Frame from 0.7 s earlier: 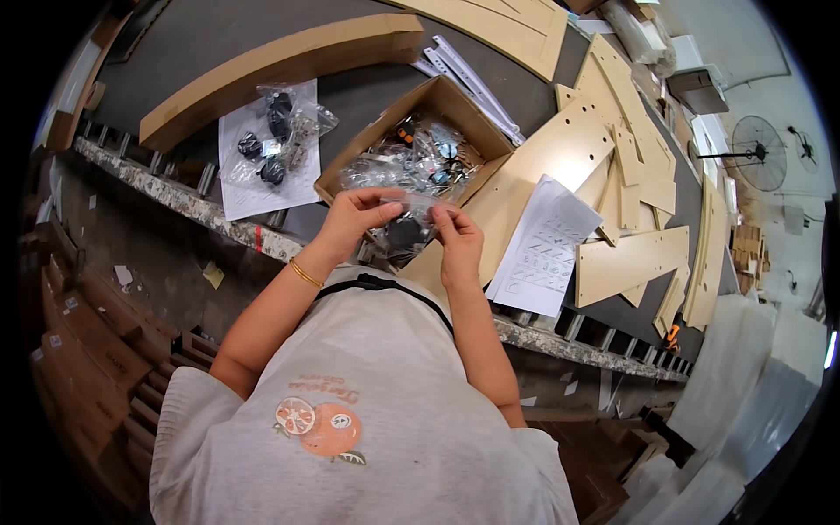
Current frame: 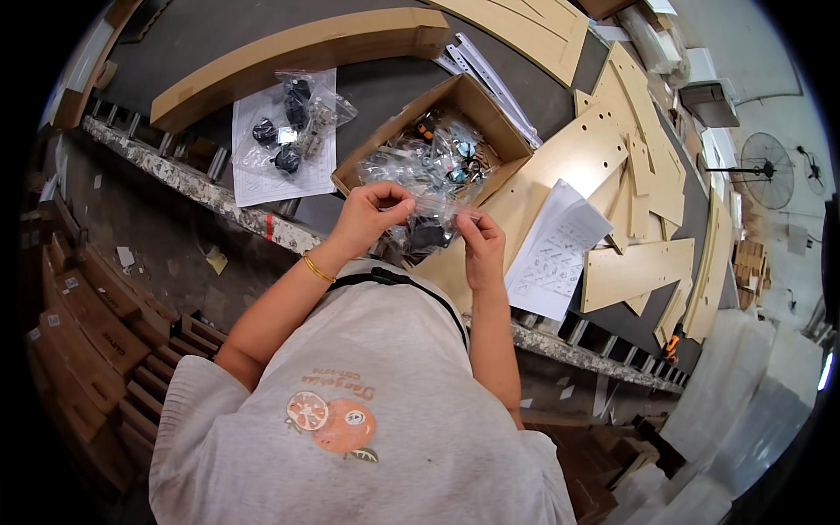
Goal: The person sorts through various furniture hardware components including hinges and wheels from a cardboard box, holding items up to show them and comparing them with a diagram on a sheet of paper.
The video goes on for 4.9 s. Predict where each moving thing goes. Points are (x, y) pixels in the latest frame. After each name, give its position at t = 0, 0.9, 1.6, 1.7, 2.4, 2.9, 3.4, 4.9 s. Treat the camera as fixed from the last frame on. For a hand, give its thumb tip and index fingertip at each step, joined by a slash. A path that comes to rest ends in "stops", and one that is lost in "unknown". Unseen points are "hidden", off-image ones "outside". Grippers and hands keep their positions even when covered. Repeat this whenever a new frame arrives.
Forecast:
clear zip bag of black hardware: (427, 226) (427, 230) (413, 281) (407, 279) (427, 222) (348, 92) (359, 105) (359, 105)
pair of black metal handles: hidden hidden hidden hidden hidden hidden (436, 136) (319, 151)
left hand: (410, 205)/(411, 204) (407, 214)/(412, 211) (393, 309)/(391, 295) (381, 301)/(380, 287) (427, 244)/(423, 228) (333, 116)/(343, 95) (397, 177)/(421, 151) (326, 147)/(341, 160)
right hand: (458, 220)/(455, 212) (462, 236)/(467, 234) (440, 324)/(446, 319) (445, 323)/(452, 320) (450, 267)/(454, 255) (450, 160)/(456, 150) (450, 145)/(452, 138) (436, 188)/(439, 171)

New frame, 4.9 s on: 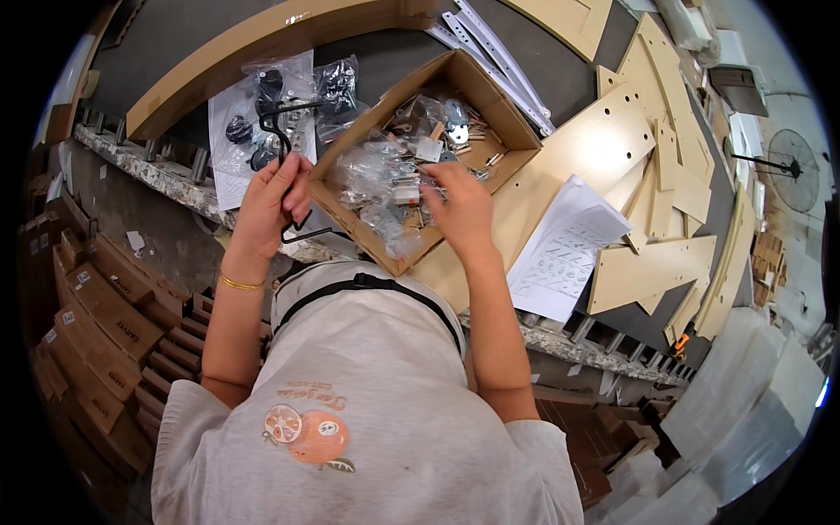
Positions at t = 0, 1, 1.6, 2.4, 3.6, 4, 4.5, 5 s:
pair of black metal handles: (283, 160) (286, 167) (282, 171) (277, 177) (289, 182) (300, 187) (359, 263) (372, 247)
right hand: (426, 186)/(429, 167) (495, 205)/(481, 182) (501, 228)/(479, 215) (441, 209)/(431, 185) (448, 200)/(446, 162) (438, 215)/(439, 187) (415, 238)/(412, 227) (413, 242)/(423, 230)

